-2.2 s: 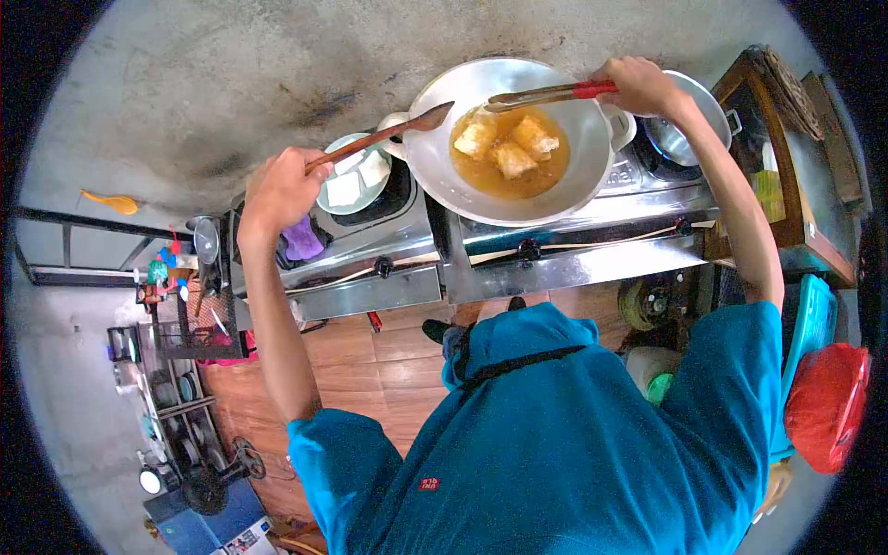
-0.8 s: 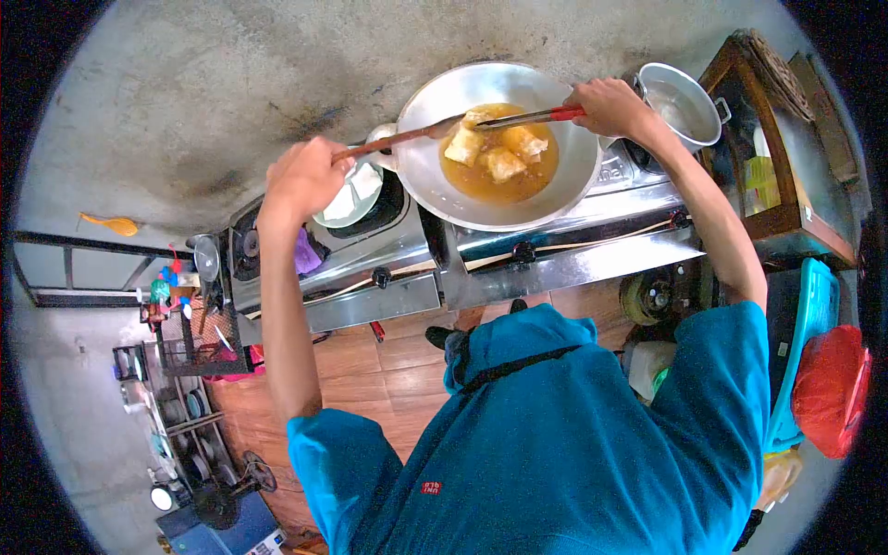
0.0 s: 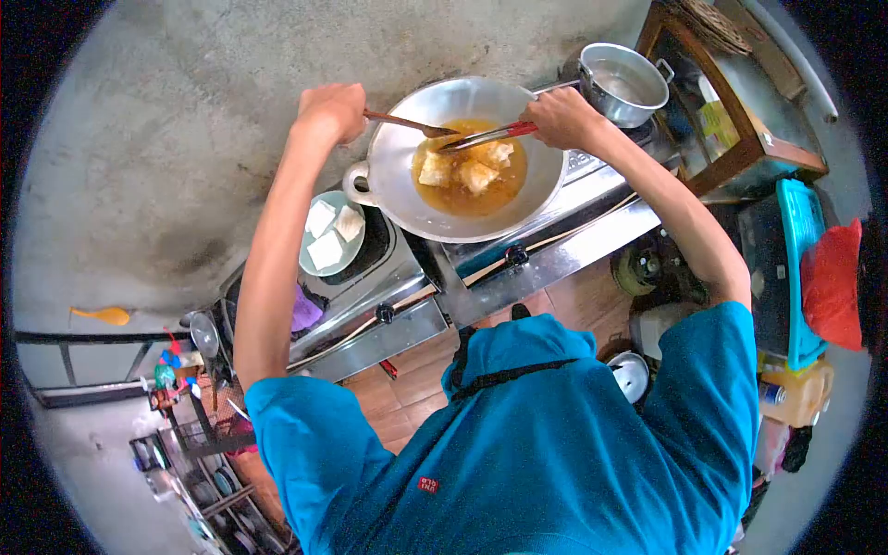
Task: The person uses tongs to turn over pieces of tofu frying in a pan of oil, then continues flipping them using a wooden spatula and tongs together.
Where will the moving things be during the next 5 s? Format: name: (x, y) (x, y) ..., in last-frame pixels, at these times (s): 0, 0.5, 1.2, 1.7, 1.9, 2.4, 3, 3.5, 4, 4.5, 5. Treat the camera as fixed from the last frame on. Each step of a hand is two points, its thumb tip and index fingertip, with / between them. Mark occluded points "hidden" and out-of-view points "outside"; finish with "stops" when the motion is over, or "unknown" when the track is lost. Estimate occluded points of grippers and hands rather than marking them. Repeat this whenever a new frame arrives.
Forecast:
wooden spatula: (400, 121) (393, 116) (367, 109) (381, 113) (386, 114) (394, 121) (411, 125) (391, 127) (407, 122) (425, 107) (419, 112)
red-handled metal tongs: (494, 135) (485, 141) (497, 134) (526, 149) (538, 146) (558, 164) (581, 161) (565, 146) (583, 120) (555, 144) (544, 139)
fried tofu piece: (495, 153) (495, 153) (495, 153) (495, 153) (495, 153) (495, 153) (499, 150) (494, 143) (511, 140) (497, 137) (484, 134)
left hand: (364, 119)/(356, 114) (346, 105)/(349, 97) (320, 104)/(323, 96) (343, 100)/(342, 92) (341, 103)/(344, 94) (352, 105)/(352, 96) (357, 112)/(362, 111) (339, 130)/(340, 121) (354, 126)/(352, 118) (374, 103)/(383, 99) (367, 105)/(366, 104)
right hand: (540, 127)/(541, 124) (536, 136)/(541, 135) (550, 142)/(539, 124) (578, 170)/(574, 149) (594, 182)/(593, 157) (600, 207)/(606, 185) (627, 180)/(620, 164) (610, 148)/(614, 148) (624, 136)/(622, 119) (596, 148)/(596, 145) (579, 143)/(583, 140)

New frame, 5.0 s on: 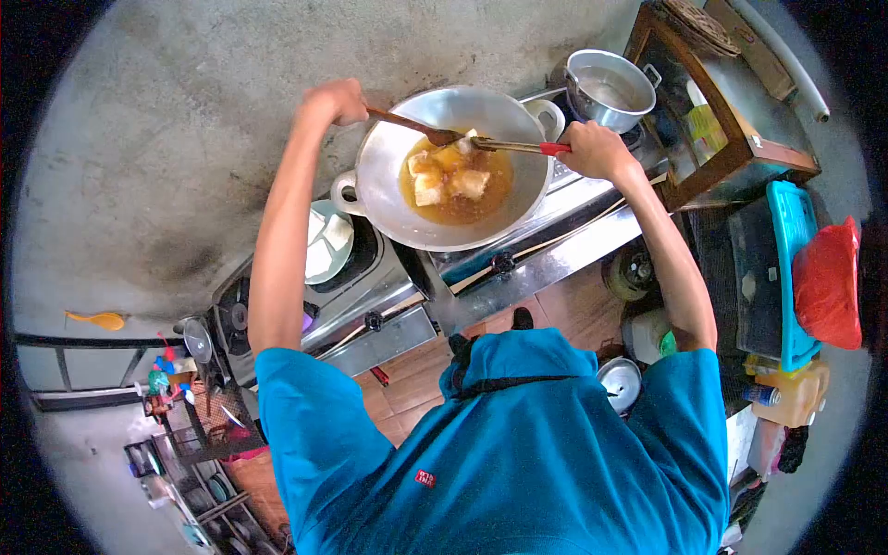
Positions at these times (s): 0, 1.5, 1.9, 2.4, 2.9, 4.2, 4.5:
wooden spatula: (404, 122) (361, 187) (375, 207) (378, 208) (370, 218) (352, 225) (350, 222)
red-handled metal tongs: (527, 147) (539, 135) (539, 127) (526, 167) (526, 188) (505, 159) (502, 156)
left hand: (353, 116)/(352, 115) (327, 244)/(322, 233) (345, 271)/(339, 258) (347, 269)/(343, 257) (341, 279)/(336, 269) (321, 284)/(317, 271) (318, 283)/(316, 270)
right hand: (563, 151)/(567, 147) (586, 148)/(581, 139) (587, 143)/(584, 135) (571, 177)/(573, 168) (572, 191)/(569, 177) (554, 146)/(562, 153) (545, 142)/(561, 151)

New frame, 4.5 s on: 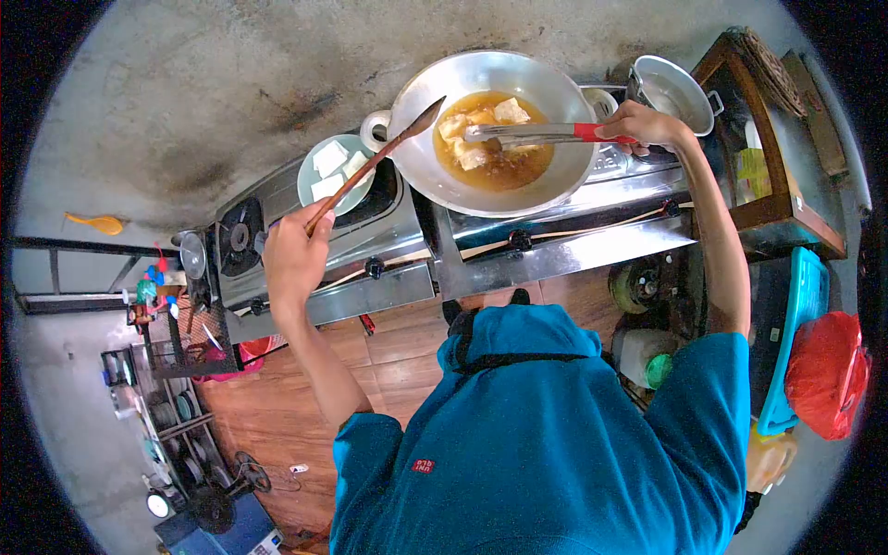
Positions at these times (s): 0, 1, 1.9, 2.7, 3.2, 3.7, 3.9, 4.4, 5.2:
wooden spatula: (376, 160) (366, 178) (392, 141) (386, 130) (375, 122) (367, 134) stops
red-handled metal tongs: (549, 133) (547, 132) (550, 138) (546, 132) (553, 130) (544, 126) (544, 121) (548, 122) (543, 114)
left hand: (328, 217)/(328, 202) (313, 230)/(314, 216) (356, 146)/(351, 141) (344, 132)/(346, 126) (332, 126)/(333, 122) (328, 138)/(330, 133) (334, 136)/(335, 132) (331, 135)/(333, 129) (327, 136)/(325, 130)

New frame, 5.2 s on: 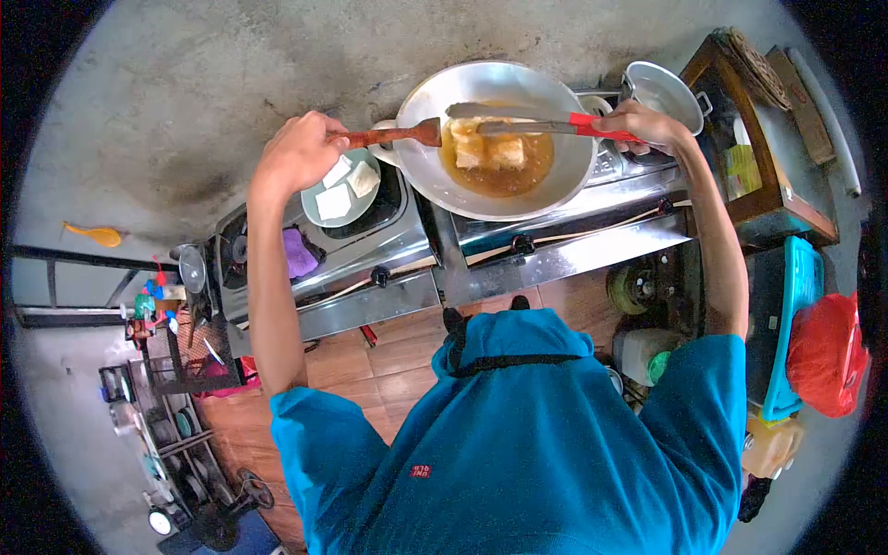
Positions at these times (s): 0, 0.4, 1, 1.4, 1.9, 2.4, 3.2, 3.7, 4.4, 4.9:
wooden spatula: (380, 136) (374, 130) (357, 133) (355, 134) (354, 132) (386, 122) (406, 116) (407, 112) (394, 110) (375, 111)
red-handled metal tongs: (547, 121) (543, 128) (534, 119) (527, 117) (553, 164) (580, 134) (553, 110) (547, 113) (553, 115) (551, 160)
fried tofu piece: (465, 130) (462, 132) (449, 131) (444, 138) stops
fried tofu piece: (522, 118) (522, 118) (522, 118) (522, 118) (522, 118) (486, 126) (487, 118) (487, 122) (483, 118) (482, 111)
left hand: (342, 141)/(339, 136) (331, 137)/(330, 131) (311, 145)/(309, 136) (307, 149)/(304, 138) (303, 149)/(301, 141) (339, 126)/(340, 119) (361, 119)/(362, 114) (362, 118)/(362, 110) (353, 115)/(351, 109) (329, 120)/(328, 112)
right hand: (595, 124)/(605, 142) (584, 133)/(598, 147) (576, 124)/(584, 135) (569, 121)/(584, 136) (608, 173)/(616, 179) (631, 150)/(647, 168) (593, 120)/(606, 141) (583, 124)/(607, 144) (603, 131)/(620, 154) (601, 179)/(614, 183)

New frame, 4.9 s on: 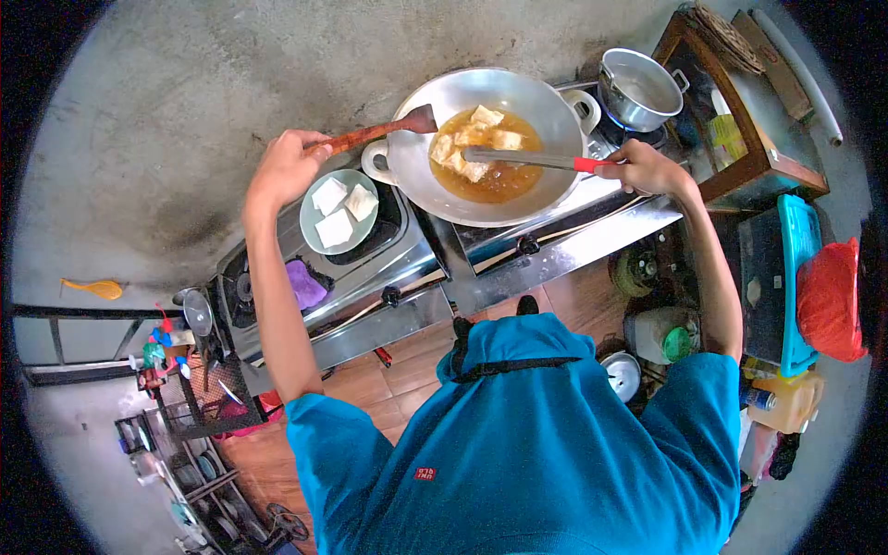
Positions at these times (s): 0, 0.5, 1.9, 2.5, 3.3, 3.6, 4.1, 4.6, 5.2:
wooden spatula: (369, 133) (368, 139) (378, 155) (359, 150) (353, 146) (355, 146) (375, 135) (380, 135) (378, 157)
red-handled metal tongs: (547, 160) (549, 141) (546, 150) (536, 150) (522, 149) (523, 148) (520, 158) (531, 146) (531, 130)
fried tofu piece: (470, 166) (473, 168) (473, 168) (463, 170) (450, 173) (450, 174) (452, 180) (465, 167) (465, 167)
left hand: (325, 148)/(322, 140) (325, 155)/(324, 147) (332, 173)/(332, 165) (307, 173)/(303, 165) (301, 167)/(298, 162) (307, 165)/(304, 159) (332, 140)/(330, 136) (332, 145)/(329, 142) (329, 172)/(326, 165)
right hand: (597, 172)/(609, 174) (599, 155)/(610, 163) (592, 148)/(603, 163) (578, 149)/(589, 161) (568, 148)/(577, 155) (572, 149)/(578, 154) (575, 158)/(572, 155) (581, 146)/(595, 157) (576, 131)/(577, 136)

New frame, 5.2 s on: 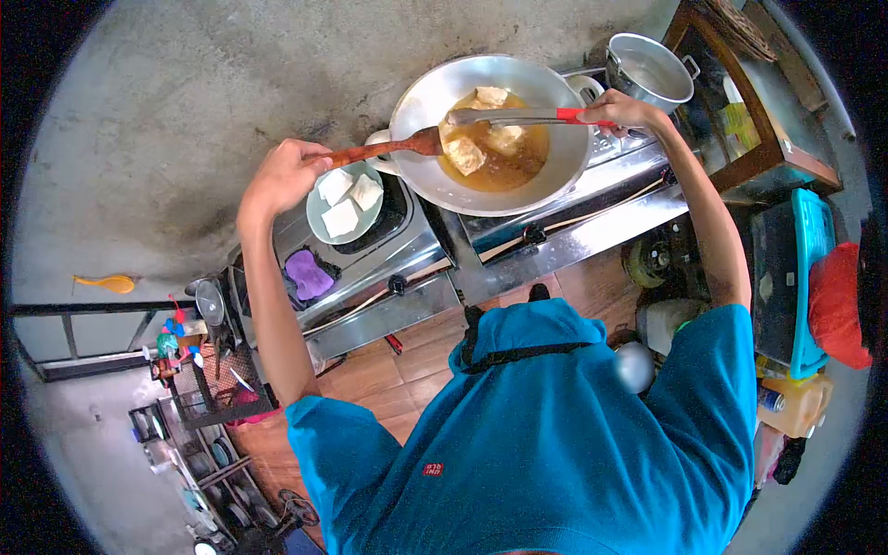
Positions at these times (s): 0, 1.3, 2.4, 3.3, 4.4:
wooden spatula: (375, 148) (364, 150) (371, 148) (385, 156) (343, 154)
red-handled metal tongs: (534, 117) (554, 145) (586, 147) (563, 134) (514, 122)
fried tofu piece: (505, 137) hidden (498, 147) (493, 130) (463, 144)
left hand: (326, 165)/(324, 159) (316, 166)/(315, 160) (323, 177)/(323, 170) (348, 201)/(347, 197) (307, 197)/(310, 189)
right hand: (579, 117)/(582, 123) (602, 145)/(617, 156) (630, 146)/(637, 158) (615, 137)/(639, 164) (557, 125)/(584, 147)

